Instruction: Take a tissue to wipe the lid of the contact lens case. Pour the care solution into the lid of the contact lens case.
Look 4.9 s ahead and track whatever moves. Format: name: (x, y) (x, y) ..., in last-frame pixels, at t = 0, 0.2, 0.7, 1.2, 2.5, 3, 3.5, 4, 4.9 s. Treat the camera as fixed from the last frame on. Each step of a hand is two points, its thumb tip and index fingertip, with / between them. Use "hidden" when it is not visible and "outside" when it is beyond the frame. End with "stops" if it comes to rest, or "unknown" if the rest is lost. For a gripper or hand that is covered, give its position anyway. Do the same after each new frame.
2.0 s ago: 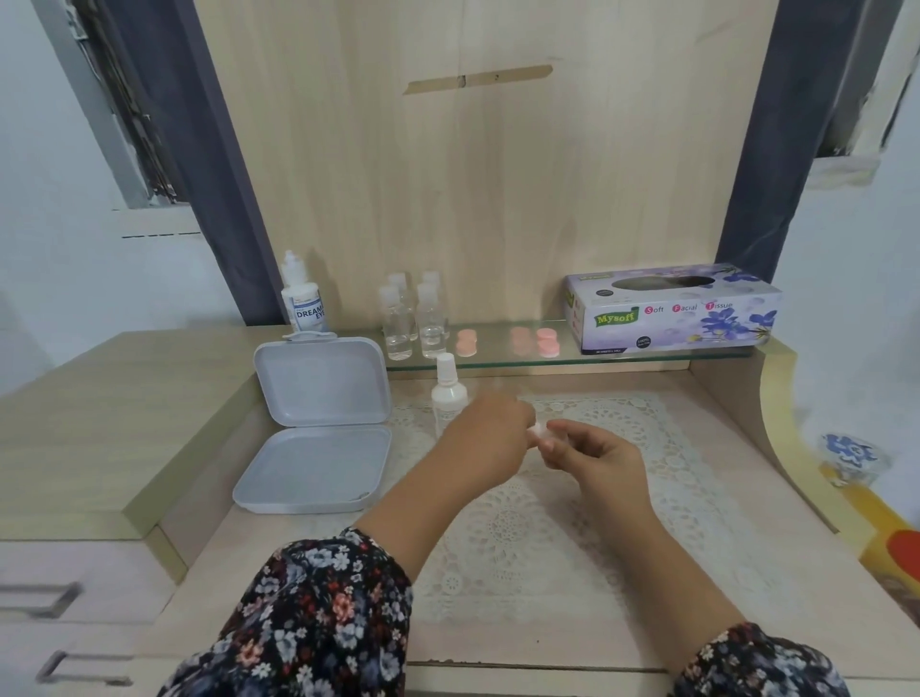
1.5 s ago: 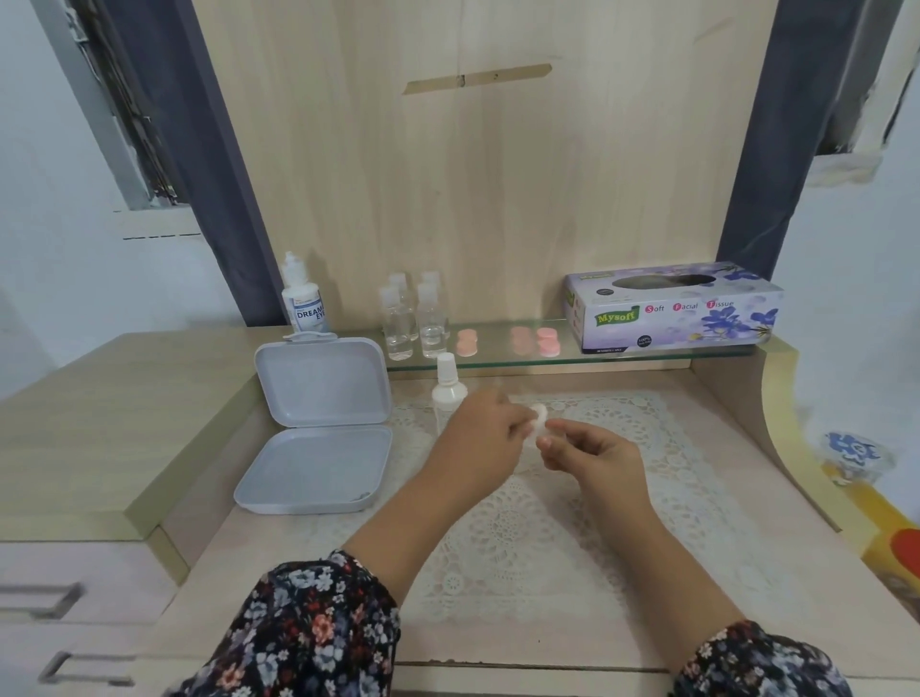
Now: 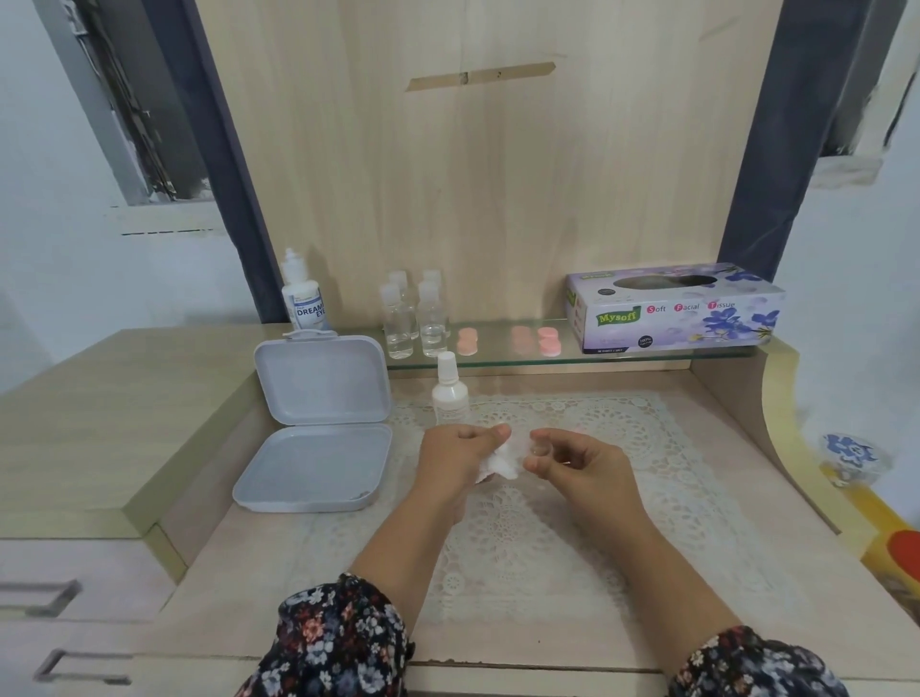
crumpled white tissue: (497, 461) (489, 471) (466, 477) (400, 490) outside hidden hidden hidden hidden
left hand: (507, 426)/(504, 439) (494, 434)/(491, 451) (463, 463)/(465, 454) (410, 485)/(405, 485) outside outside outside outside (407, 441)/(414, 418)
right hand: (524, 460)/(530, 433) (522, 460)/(527, 438) (527, 469)/(526, 439) (500, 438)/(492, 436) outside outside outside (48, 687)/outside (476, 444)/(442, 434)

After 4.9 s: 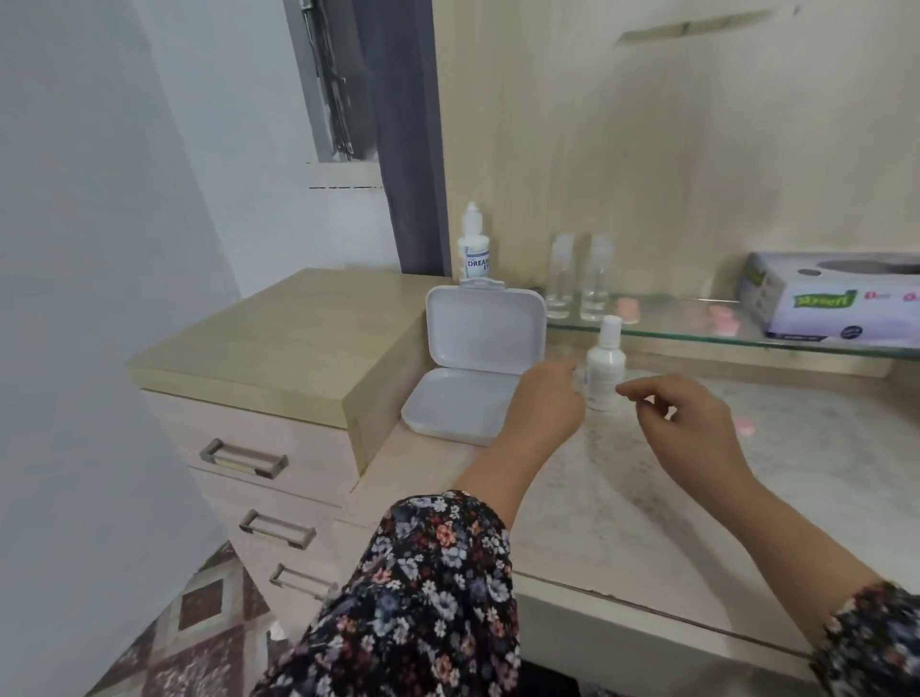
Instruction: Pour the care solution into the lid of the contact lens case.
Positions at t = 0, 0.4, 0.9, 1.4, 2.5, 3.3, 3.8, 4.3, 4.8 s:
white care solution bottle: (604, 374) (605, 368) (641, 380) (641, 379) (614, 355) (603, 359) (597, 353) stops
small white bottle cap: (611, 331) (612, 330) (687, 352) (700, 358) hidden (667, 399) stops
left hand: (572, 393)/(577, 374) (640, 382)/(597, 348) (658, 400)/(650, 362) (655, 402)/(650, 354) (616, 342)/(618, 350) (596, 343)/(604, 358) (601, 344)/(595, 352) (614, 333)/(603, 349) (612, 338)/(597, 345)
right hand: (646, 406)/(614, 390) (684, 365)/(677, 350) (686, 347)/(697, 345) (691, 356)/(701, 347) (659, 395)/(654, 381) (683, 411)/(687, 397) (679, 394)/(683, 382) stops

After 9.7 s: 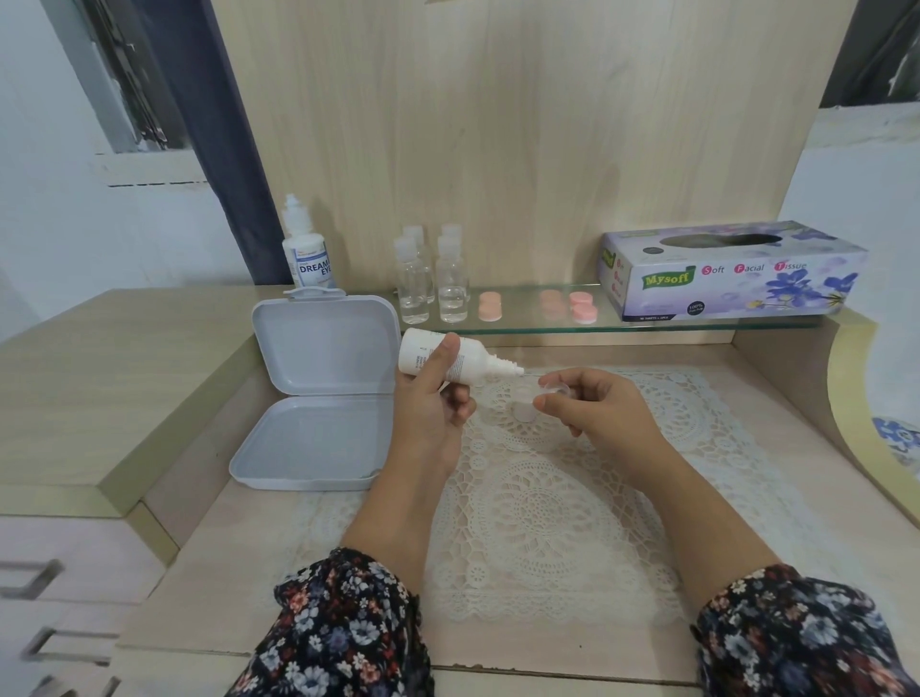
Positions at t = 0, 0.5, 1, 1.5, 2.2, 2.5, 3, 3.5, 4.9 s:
white care solution bottle: (450, 358) (477, 358) (483, 361) (477, 357) stops
left hand: (460, 338)/(453, 350) (489, 343)/(476, 347) (496, 350)/(486, 350) (499, 345)/(478, 345) stops

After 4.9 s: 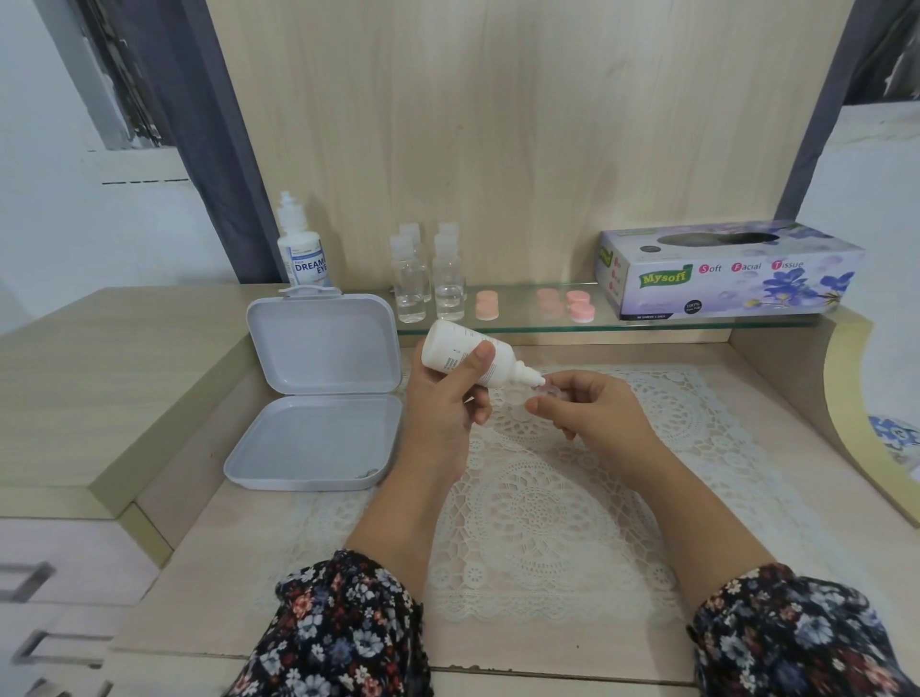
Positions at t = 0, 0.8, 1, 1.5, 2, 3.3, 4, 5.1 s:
clear contact lens case: (535, 394) (535, 394) (535, 394) (545, 406) (545, 440) hidden (553, 439) (553, 439)
white care solution bottle: (473, 355) (473, 355) (475, 356) (464, 360) (458, 363) (453, 365) (456, 366) (474, 371)
small white bottle cap: hidden hidden hidden (521, 406) (521, 406) (521, 406) (545, 371) (535, 367)
left hand: (493, 344)/(471, 340) (491, 347)/(471, 343) (490, 346)/(472, 344) (462, 337)/(451, 347) (452, 338)/(466, 355) (449, 340)/(462, 356) (452, 342)/(466, 357) (473, 346)/(476, 360)
right hand: (527, 403)/(529, 388) (526, 403)/(530, 388) (527, 403)/(531, 387) (535, 410)/(539, 398) (545, 444)/(551, 429) (552, 392)/(526, 367) (548, 371)/(548, 350) (538, 376)/(539, 347)

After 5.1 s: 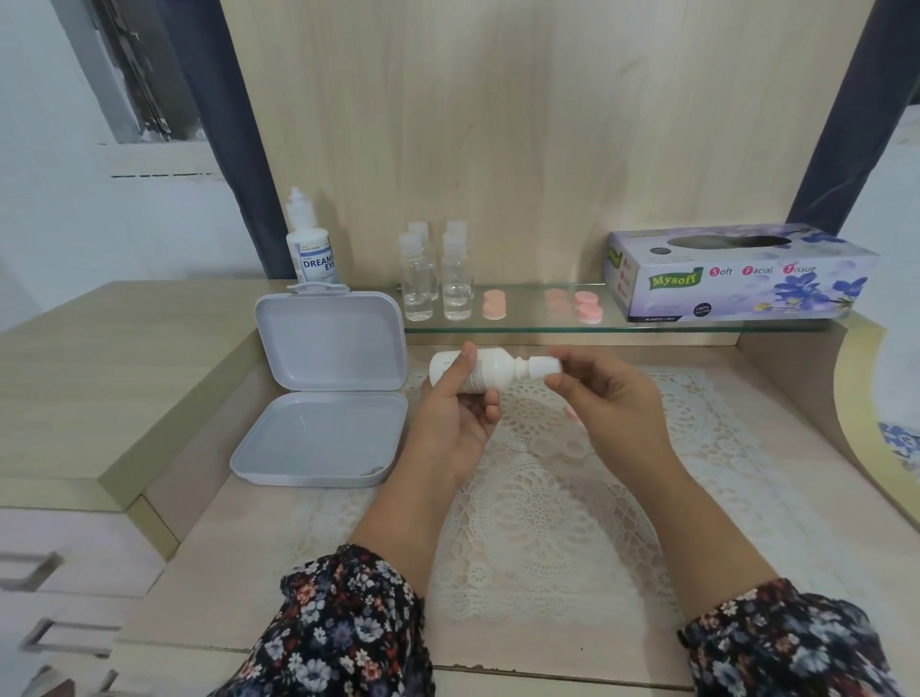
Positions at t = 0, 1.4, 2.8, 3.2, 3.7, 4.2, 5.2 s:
clear contact lens case: (556, 440) (556, 440) (556, 440) (556, 440) (556, 440) (556, 440) (576, 444)
white care solution bottle: (480, 371) (481, 371) (518, 390) (493, 383) (468, 380) stops
small white bottle cap: (543, 368) (539, 368) (573, 355) (485, 321) (467, 336) (464, 337) (459, 338)
left hand: (480, 346)/(483, 360) (480, 347)/(481, 359) (532, 394)/(526, 378) (508, 382)/(497, 359) (493, 382)/(462, 356) (494, 373)/(459, 353) (578, 416)/(586, 386)
right hand: (546, 377)/(547, 348) (552, 384)/(549, 359) (593, 349)/(579, 351) (610, 351)/(592, 361) (614, 411)/(611, 409) (589, 435)/(592, 423) (590, 456)/(594, 438)

